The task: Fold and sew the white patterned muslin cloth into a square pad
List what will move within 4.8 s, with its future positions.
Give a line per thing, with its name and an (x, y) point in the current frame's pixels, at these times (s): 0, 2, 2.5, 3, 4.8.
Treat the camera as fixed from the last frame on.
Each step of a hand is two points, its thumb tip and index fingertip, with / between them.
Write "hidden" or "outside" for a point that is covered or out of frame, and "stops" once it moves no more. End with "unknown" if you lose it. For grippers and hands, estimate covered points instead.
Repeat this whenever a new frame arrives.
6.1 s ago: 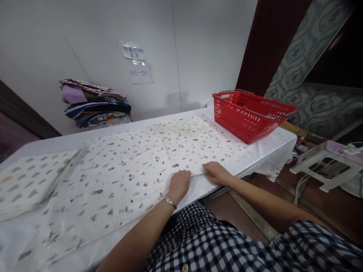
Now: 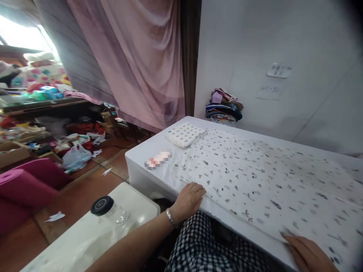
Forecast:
white patterned muslin cloth: (264, 180) (251, 174) (247, 169) (252, 172) (252, 172)
right hand: (292, 251)/(283, 238) (281, 240)/(271, 229) (284, 249)/(278, 222) (303, 240)/(294, 226) (259, 238)/(251, 227)

